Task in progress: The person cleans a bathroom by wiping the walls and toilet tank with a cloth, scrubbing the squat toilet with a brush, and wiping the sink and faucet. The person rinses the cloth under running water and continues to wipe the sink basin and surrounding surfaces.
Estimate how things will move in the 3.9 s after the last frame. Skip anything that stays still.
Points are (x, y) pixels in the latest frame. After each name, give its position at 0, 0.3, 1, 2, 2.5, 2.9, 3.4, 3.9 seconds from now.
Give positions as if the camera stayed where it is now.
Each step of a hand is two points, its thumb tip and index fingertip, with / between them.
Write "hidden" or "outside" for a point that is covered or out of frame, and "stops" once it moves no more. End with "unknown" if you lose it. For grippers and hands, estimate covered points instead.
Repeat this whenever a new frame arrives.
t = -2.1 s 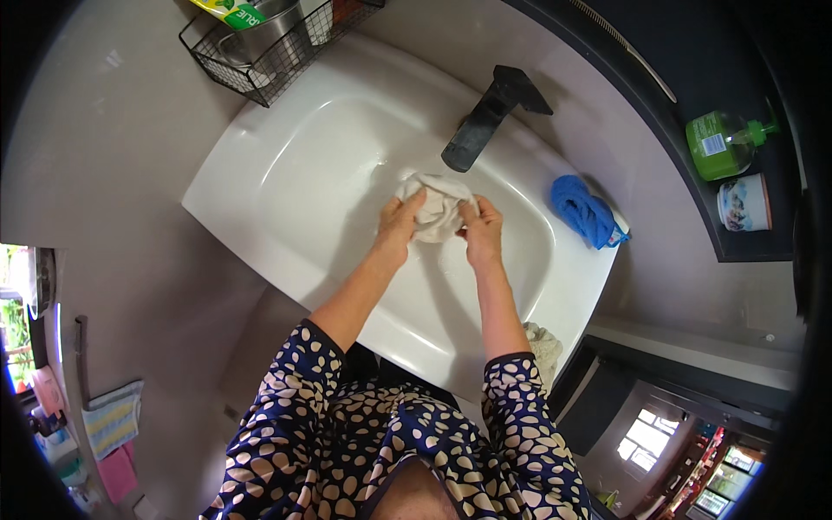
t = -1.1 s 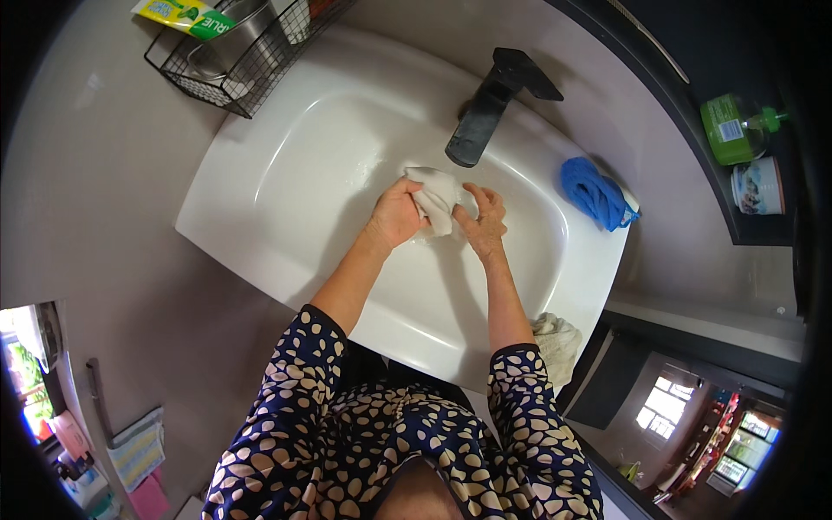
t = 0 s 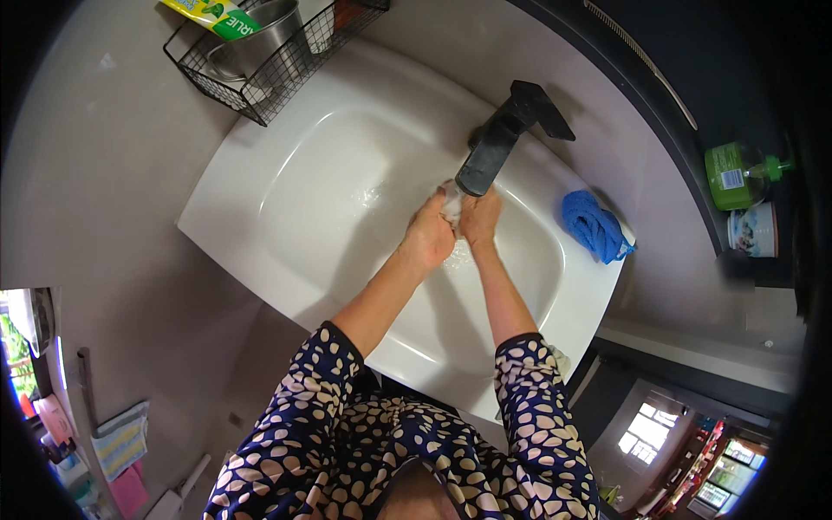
small white cloth: (451, 203) (450, 212) (451, 207) (451, 226) (428, 216) (410, 227) (434, 235) (408, 239)
left hand: (440, 193)/(454, 188) (433, 193)/(451, 193) (441, 199)/(457, 198) (419, 190)/(435, 193) (390, 172)/(395, 179) (399, 205)/(405, 219) (426, 210)/(440, 222) (396, 229)/(406, 222)
right hand: (462, 181)/(463, 183) (467, 182)/(464, 186) (459, 172)/(460, 175) (486, 196)/(481, 212) (462, 225)/(466, 225) (410, 237)/(416, 233) (464, 198)/(467, 202) (514, 203)/(541, 173)

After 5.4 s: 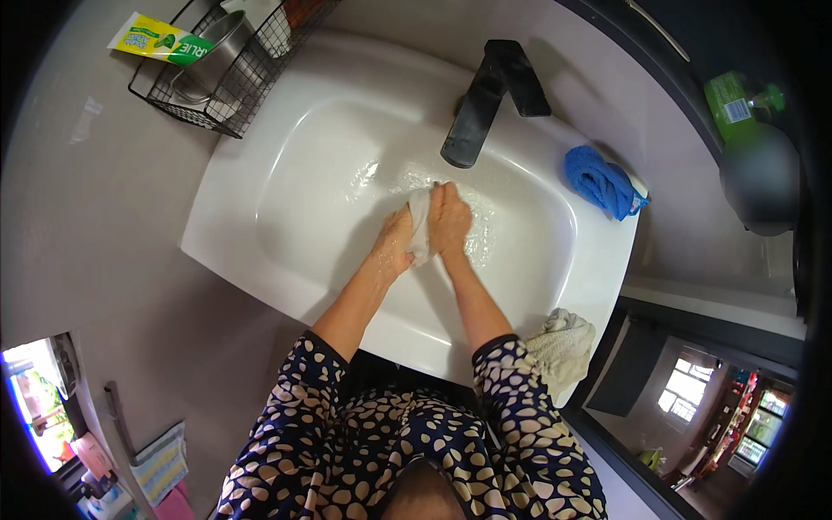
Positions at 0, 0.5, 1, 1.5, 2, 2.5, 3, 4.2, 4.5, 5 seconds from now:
small white cloth: (419, 224) (381, 218) (389, 207) (420, 204) (407, 222) (423, 209) (383, 218) (417, 256) (424, 227) (427, 252)
left hand: (399, 189)/(417, 204) (386, 190)/(397, 204) (397, 194)/(411, 204) (375, 190)/(386, 210) (398, 189)/(412, 205) (359, 190)/(373, 206) (381, 195)/(407, 200) (439, 254)/(438, 256) (435, 249)/(428, 254) (437, 260)/(437, 259)
right hand: (426, 195)/(436, 198) (374, 237)/(380, 226) (387, 211)/(394, 222) (437, 207)/(445, 202) (399, 184)/(408, 196) (464, 198)/(479, 192) (369, 245)/(368, 229) (418, 187)/(402, 200) (416, 183)/(415, 204) (430, 192)/(422, 210)

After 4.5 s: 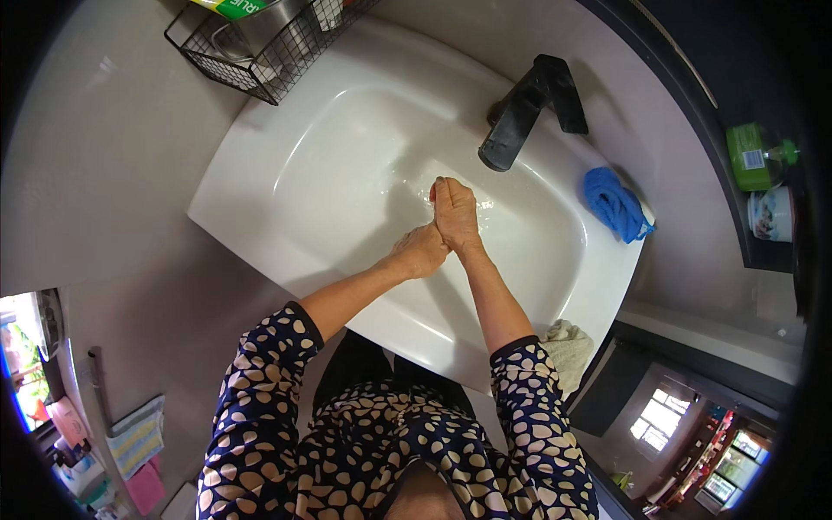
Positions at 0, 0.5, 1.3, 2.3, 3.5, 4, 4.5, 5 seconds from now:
small white cloth: (439, 224) (442, 247) (427, 237) (418, 142) (356, 291) (228, 179) (294, 92) (454, 65)
left hand: (448, 247)/(439, 251) (451, 258)/(449, 257) (427, 262)/(423, 252) (321, 226)/(297, 199) (231, 235)/(234, 208) (213, 260)/(206, 243) (235, 243)/(231, 238) (276, 239)/(269, 230)
right hand: (439, 179)/(434, 199) (451, 190)/(441, 206) (432, 212)/(427, 218) (437, 141)/(446, 125) (373, 332)/(343, 302) (235, 199)/(222, 173) (291, 99)/(294, 84) (415, 76)/(441, 68)

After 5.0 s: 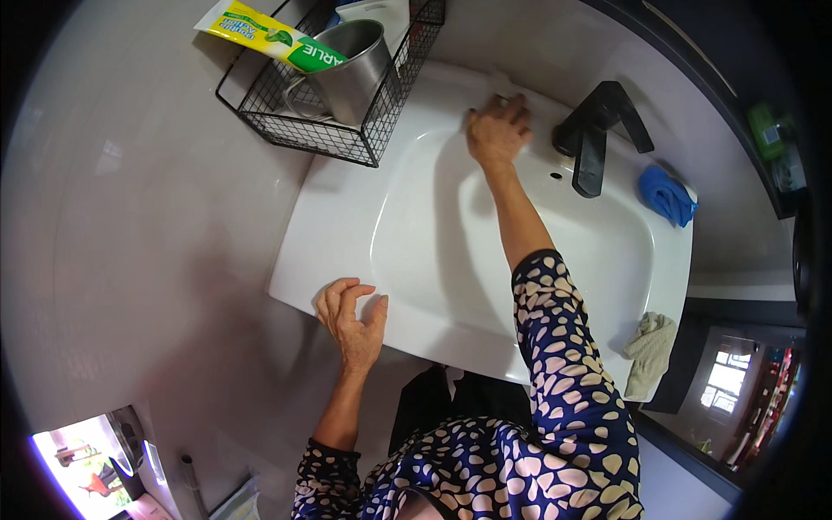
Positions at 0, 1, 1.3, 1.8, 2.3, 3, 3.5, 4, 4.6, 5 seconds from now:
small white cloth: (501, 94) (618, 149) (595, 153) (608, 189) (634, 223) (663, 268) stops
blue cloth with hanging loop: (667, 195) (667, 195) (667, 195) (665, 186) (660, 224) (714, 257) (740, 297) (756, 315) (762, 262) (762, 262)
left hand: (381, 300)/(372, 293) (557, 293)/(563, 283) (655, 226)/(664, 202) (645, 189)/(656, 169) (652, 242)/(661, 218) (717, 279)/(723, 266) (739, 306)/(731, 268) (793, 299)/(790, 295) (799, 259)/(799, 256) (783, 270)/(785, 264)
right hand: (473, 112)/(494, 100) (597, 169)/(599, 149) (590, 189)/(589, 167) (617, 223)/(613, 209) (661, 237)/(659, 225) (764, 290)/(759, 273) (788, 298)/(786, 294) unknown

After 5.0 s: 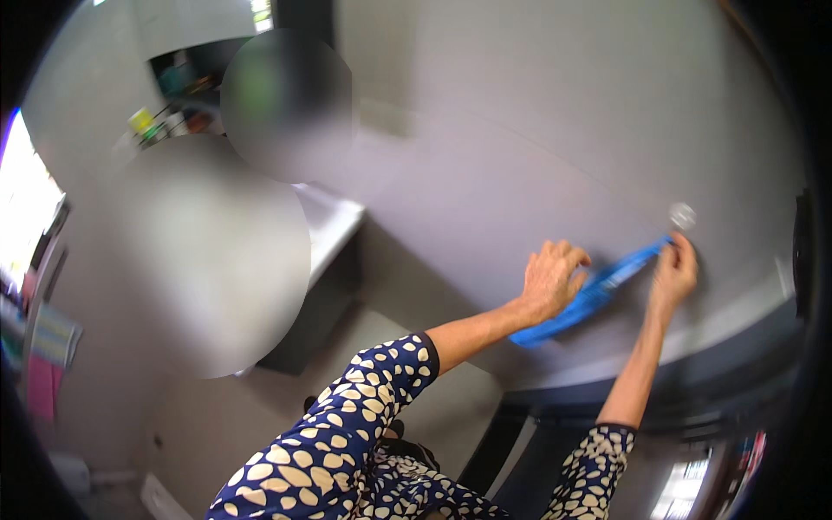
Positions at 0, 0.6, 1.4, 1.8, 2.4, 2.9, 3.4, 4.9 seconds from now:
small white cloth: (287, 258) (287, 258) (255, 190) (267, 190) (324, 234) (250, 312) (303, 258) (199, 288)
crumpled beige rag: (242, 316) (242, 316) (244, 314) (251, 324) (180, 289) (144, 227) (138, 216) (139, 224)
left hand: (580, 275)/(582, 263) (274, 279)/(260, 257) (268, 338)/(264, 313) (264, 344)/(262, 320) (186, 296)/(179, 278) (146, 228)/(139, 220) (148, 216)/(139, 207) (190, 277)/(205, 271)
right hand: (671, 251)/(676, 242) (311, 251)/(308, 229) (259, 202)/(262, 182) (268, 202)/(269, 183) (320, 253)/(321, 232) (258, 324)/(256, 300) (297, 280)/(305, 260) (184, 316)/(186, 289)

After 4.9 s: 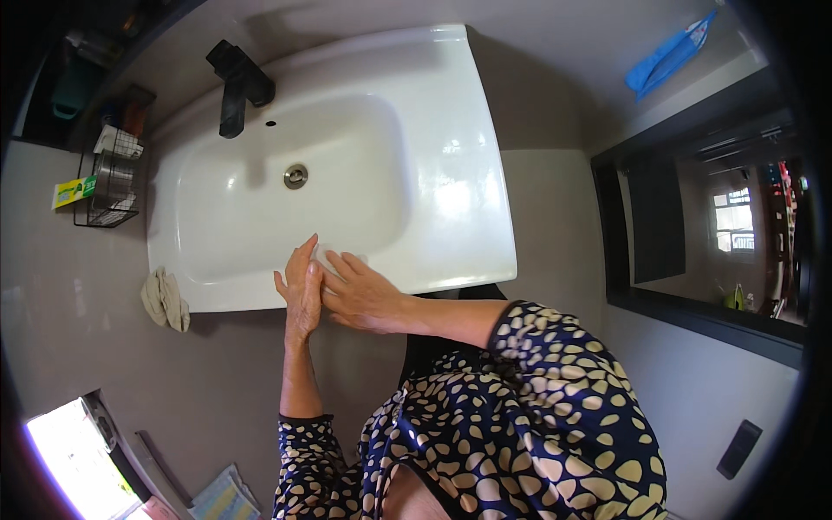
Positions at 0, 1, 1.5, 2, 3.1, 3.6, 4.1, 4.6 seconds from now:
small white cloth: (328, 264) (452, 51) (463, 199) (266, 277) (292, 137) (306, 120) (286, 90) (239, 95)
left hand: (308, 263)/(308, 241) (345, 279)/(327, 263) (329, 273)/(317, 249) (235, 258)/(243, 239) (263, 270)/(255, 266) (269, 279)/(261, 269) (203, 281)/(194, 273) (206, 273)/(191, 263)
right hand: (340, 316)/(314, 283) (451, 67)/(461, 46) (456, 239)/(461, 198) (269, 291)/(266, 262) (292, 145)/(289, 132) (303, 131)/(300, 126) (290, 106)/(282, 95) (243, 107)/(232, 95)

